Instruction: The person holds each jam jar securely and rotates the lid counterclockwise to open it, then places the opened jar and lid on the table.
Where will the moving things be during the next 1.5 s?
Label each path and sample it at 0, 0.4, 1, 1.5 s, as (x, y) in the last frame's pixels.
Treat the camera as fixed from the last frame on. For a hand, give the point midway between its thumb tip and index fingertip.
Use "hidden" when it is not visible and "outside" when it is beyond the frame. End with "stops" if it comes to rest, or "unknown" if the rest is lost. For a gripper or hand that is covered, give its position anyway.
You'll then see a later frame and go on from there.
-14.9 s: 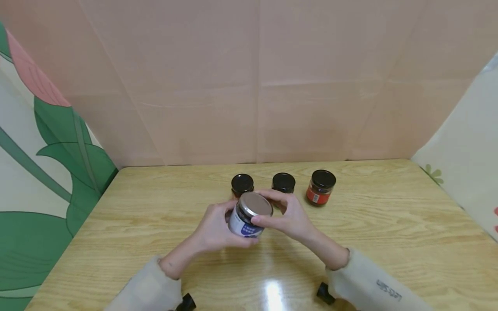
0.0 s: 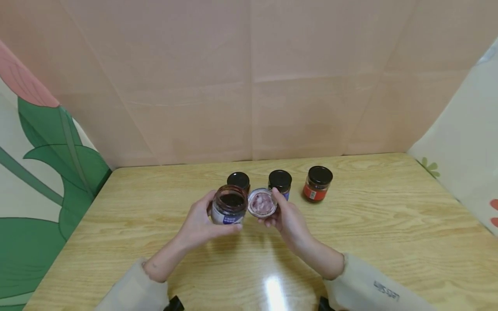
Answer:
jam jar with white and blue label: (229, 208) (222, 205) (214, 198) (208, 195)
silver metal jar lid: (262, 203) (257, 205) (249, 209) (240, 218)
left hand: (245, 210) (240, 206) (230, 200) (221, 198)
right hand: (276, 197) (270, 197) (263, 204) (254, 211)

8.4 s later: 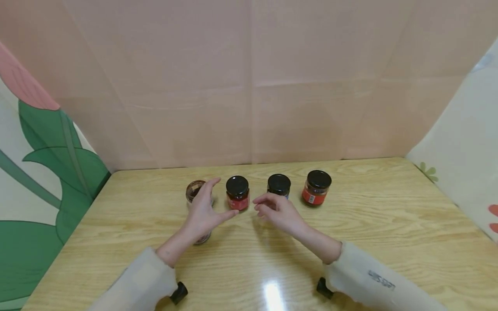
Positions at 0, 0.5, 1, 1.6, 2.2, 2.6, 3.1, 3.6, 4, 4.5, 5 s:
jam jar with pink-red label and black lid: (237, 194) (237, 194) (237, 194) (236, 192) (237, 193) (235, 195) (238, 198) (242, 201) (244, 201) (249, 207) (251, 209)
left hand: (237, 194) (242, 192) (246, 194) (248, 196) (249, 198) (248, 199) (249, 203) (253, 205) (256, 204) (261, 211) (262, 216)
right hand: (266, 206) (267, 202) (268, 202) (268, 203) (268, 204) (267, 205) (265, 205) (263, 200) (264, 196) stops

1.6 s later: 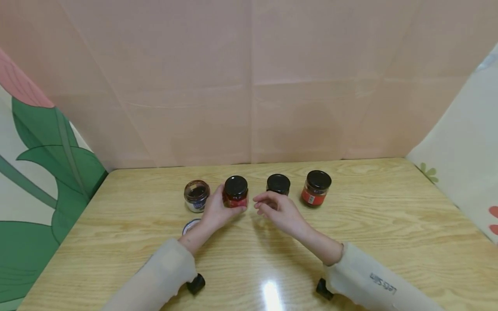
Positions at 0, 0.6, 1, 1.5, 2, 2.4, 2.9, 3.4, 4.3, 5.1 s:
jam jar with pink-red label and black lid: (235, 193) (236, 193) (234, 196) (236, 198) (241, 202) (243, 202) (248, 208) (250, 210) (251, 213) (253, 214)
left hand: (247, 196) (247, 198) (247, 199) (248, 203) (252, 206) (255, 205) (260, 212) (261, 217) (261, 219) (264, 223)
right hand: (267, 204) (267, 205) (267, 206) (264, 206) (262, 201) (263, 197) (260, 197) (262, 197) stops

